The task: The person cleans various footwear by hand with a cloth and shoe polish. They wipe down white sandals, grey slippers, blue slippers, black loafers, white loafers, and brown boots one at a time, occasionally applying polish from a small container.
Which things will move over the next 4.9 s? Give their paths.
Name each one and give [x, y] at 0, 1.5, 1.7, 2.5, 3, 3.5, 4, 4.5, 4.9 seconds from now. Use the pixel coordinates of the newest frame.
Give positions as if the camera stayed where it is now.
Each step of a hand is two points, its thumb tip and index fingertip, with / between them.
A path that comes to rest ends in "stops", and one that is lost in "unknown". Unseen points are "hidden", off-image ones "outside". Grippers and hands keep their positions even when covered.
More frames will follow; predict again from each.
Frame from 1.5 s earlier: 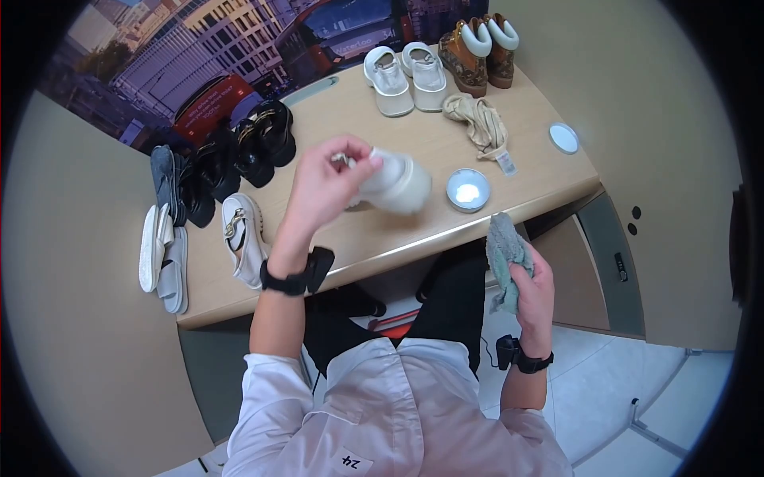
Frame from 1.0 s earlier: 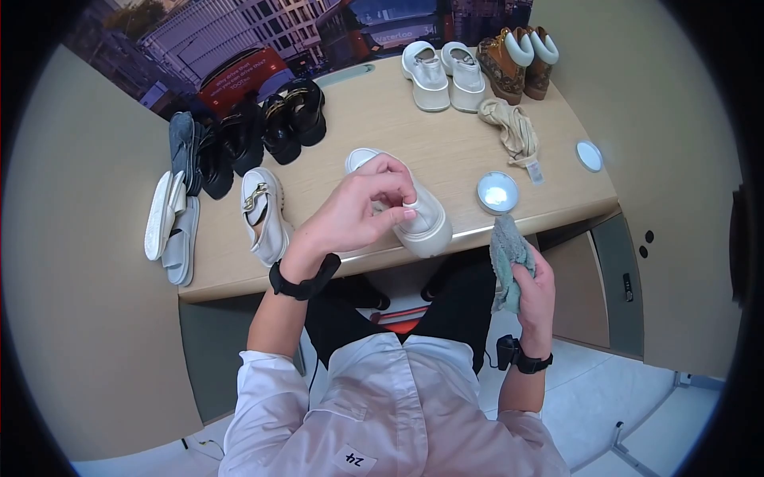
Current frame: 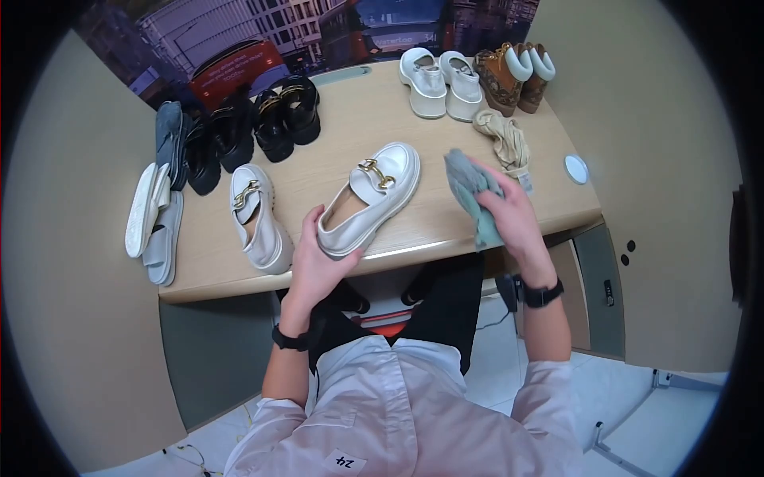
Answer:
grey-green cloth: [472, 191] [378, 165] [388, 164] [406, 140] [403, 190] [360, 238] [329, 259] [433, 127] [421, 150]
left hand: [362, 253]/[319, 207] [365, 248]/[327, 216] [365, 247]/[327, 215] [365, 248]/[326, 217] [366, 250]/[327, 216] [359, 251]/[323, 217] [343, 251]/[324, 221] [359, 256]/[316, 219] [344, 248]/[303, 220]
right hand: [478, 194]/[466, 162] [400, 175]/[376, 162] [407, 172]/[387, 158] [416, 151]/[408, 132] [405, 207]/[407, 177] [361, 254]/[362, 221] [328, 267]/[326, 241] [440, 127]/[424, 105] [432, 149]/[415, 140]

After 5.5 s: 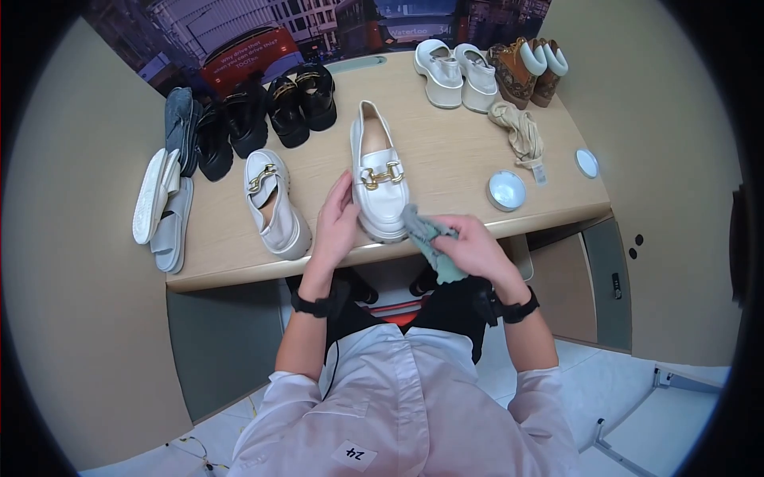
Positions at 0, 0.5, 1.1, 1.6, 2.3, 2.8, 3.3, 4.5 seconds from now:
grey-green cloth: [430, 241] [413, 222] [390, 200] [433, 201] [406, 141] [413, 116] [395, 115] [495, 147]
left hand: [358, 202]/[346, 173] [402, 228]/[342, 189] [386, 233]/[335, 185] [395, 223]/[334, 181] [390, 228]/[343, 187] [387, 227]/[334, 183] stops
right hand: [436, 239]/[420, 223] [413, 233]/[416, 204] [403, 219]/[399, 190] [432, 204]/[436, 184] [407, 146]/[409, 129] [414, 108]/[412, 102] [409, 116]/[396, 106] [508, 144]/[483, 109]

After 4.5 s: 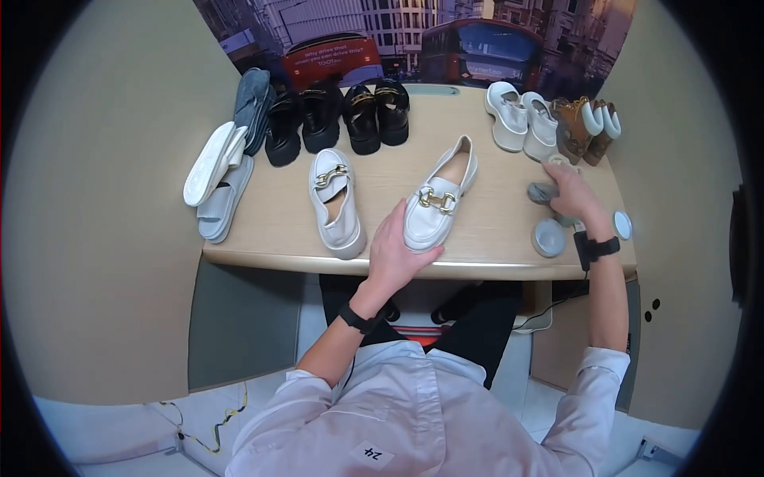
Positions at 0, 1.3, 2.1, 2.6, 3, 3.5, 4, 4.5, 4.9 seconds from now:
white loafer with gold buckle: [441, 194] [438, 208] [463, 204] [473, 159] [471, 126] [466, 112] stops
white loafer with gold buckle: [335, 203] [336, 203] [402, 207] [431, 154] [433, 127] [431, 114] stops
left hand: [437, 250]/[399, 200] [364, 250]/[310, 216] [415, 266]/[384, 213] [441, 203]/[424, 161] [450, 170]/[422, 137] [449, 153]/[420, 124] [448, 147]/[417, 122] [505, 148]/[484, 123] [522, 143]/[494, 116]
right hand: [558, 195]/[542, 159] [470, 235]/[494, 191] [459, 252]/[519, 214] [455, 200]/[509, 166] [457, 160]/[503, 132] [454, 143]/[497, 118] [450, 139]/[491, 113] [549, 138]/[577, 136] [527, 146]/[562, 129]

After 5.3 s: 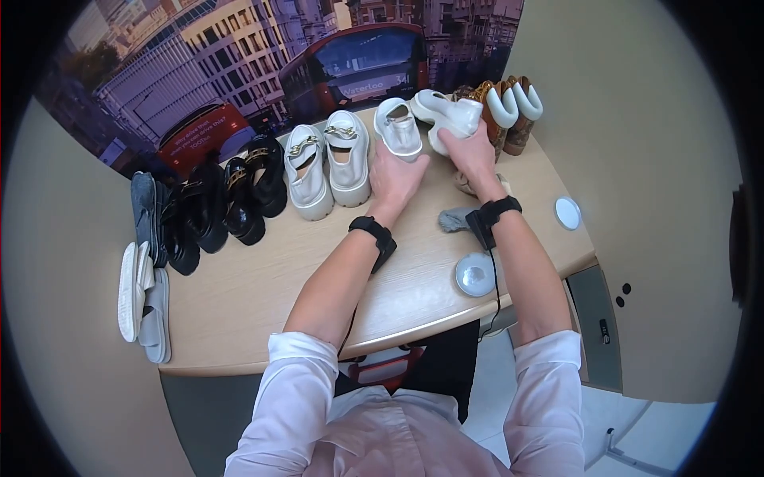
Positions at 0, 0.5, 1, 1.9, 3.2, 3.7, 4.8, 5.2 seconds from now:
beige cloth: [468, 184] [468, 184] [468, 184] [468, 184] [538, 159] [417, 289] [462, 336] [401, 389]
white Mary Jane platform shoe: [398, 129] [362, 218] [248, 339] [288, 295] stops
white Mary Jane platform shoe: [449, 116] [473, 151] [400, 272] [373, 266] stops
small round polish container: [475, 274] [475, 274] [475, 274] [475, 274] [475, 274] hidden [498, 260] [505, 259]
left hand: [424, 158]/[389, 145] [338, 259]/[345, 240] [252, 386]/[226, 355] [306, 352]/[266, 321] [312, 348]/[270, 319] stops
right hand: [439, 134]/[476, 121] [515, 174]/[512, 164] [448, 306]/[448, 279] [377, 326]/[426, 279] [551, 148]/[566, 143] [440, 284]/[447, 223] [468, 302]/[485, 267] [403, 382]/[408, 356]

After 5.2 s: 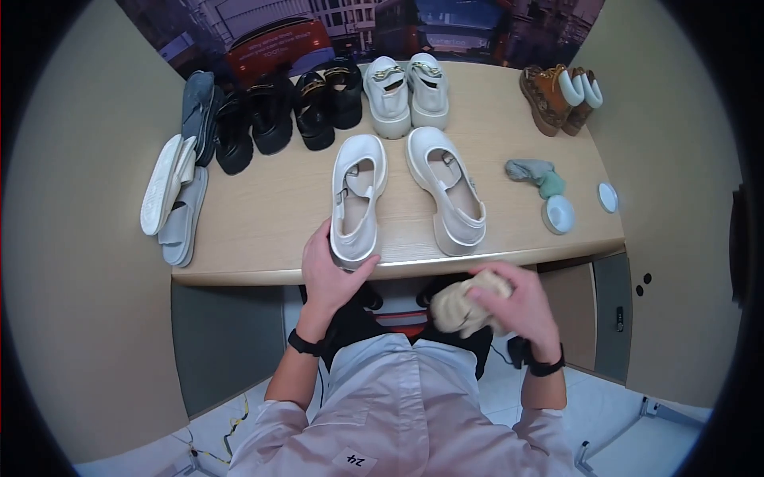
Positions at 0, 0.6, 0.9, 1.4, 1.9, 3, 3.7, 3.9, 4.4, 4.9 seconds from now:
beige cloth: [467, 304] [451, 232] [438, 179] [360, 142] [371, 186] [395, 196] [392, 226] [394, 255] [421, 213] [363, 218]
white Mary Jane platform shoe: [357, 199] [354, 202] [350, 204] [347, 209] [347, 206] [340, 216] [319, 224] [330, 218] [338, 214] [339, 200]
white Mary Jane platform shoe: [446, 190] [461, 178] [475, 185] stops
left hand: [371, 258]/[331, 220] [365, 259]/[331, 214] [356, 264]/[325, 217] [357, 260]/[326, 217] [360, 261]/[325, 216] [342, 273]/[313, 227] [285, 237]/[256, 205] [295, 223]/[276, 181] [366, 290]/[311, 246] [368, 267]/[308, 232]
right hand: [470, 297]/[475, 273] [472, 252]/[468, 219] [449, 186]/[454, 155] [380, 143]/[365, 137] [376, 207]/[379, 190] [409, 201]/[410, 176] [402, 235]/[404, 227] [405, 266]/[407, 253] [432, 223]/[429, 196] [386, 235]/[368, 214]

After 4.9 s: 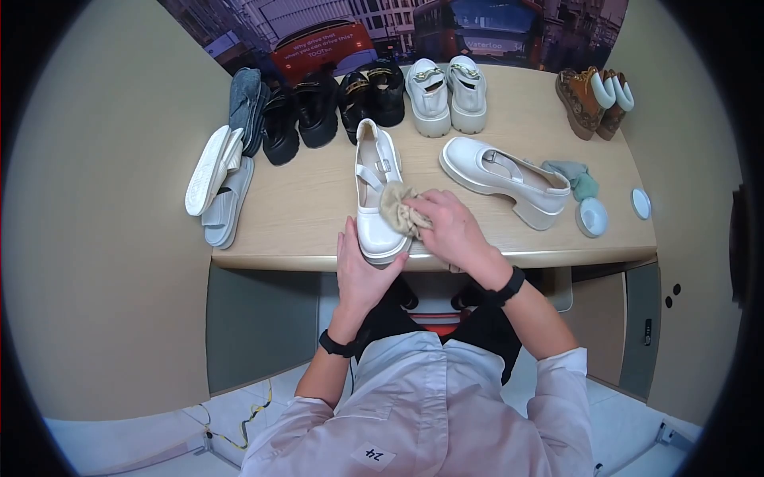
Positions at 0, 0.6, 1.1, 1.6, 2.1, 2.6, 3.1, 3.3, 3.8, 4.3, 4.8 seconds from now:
beige cloth: [402, 209] [394, 188] [392, 132] [420, 221] [431, 171] [422, 235] [412, 268] [547, 250] [563, 210] [533, 239] [486, 221]
white Mary Jane platform shoe: [380, 191] [377, 186] [377, 187] [378, 186] [365, 202] stops
white Mary Jane platform shoe: [506, 179] [506, 179] [506, 179] [506, 179] [506, 179] [506, 179] [506, 179] [506, 179] [500, 181] [470, 196] [472, 191]
left hand: [404, 257]/[349, 220] [396, 249]/[339, 212] [395, 247]/[337, 209] [393, 248]/[335, 209] [344, 261]/[312, 199] [313, 198]/[309, 181] [290, 179]/[288, 171] [325, 242]/[331, 231] [509, 244]/[494, 201] [467, 263]/[436, 201] [475, 253]/[452, 209]
right hand: [423, 226]/[407, 204] [410, 204]/[401, 183] [402, 139]/[393, 124] [427, 213]/[408, 192] [431, 158]/[415, 144] [429, 236]/[417, 216] [428, 277]/[415, 245] [562, 250]/[565, 217] [571, 199]/[566, 183] [547, 224]/[545, 206] [490, 245]/[489, 213]

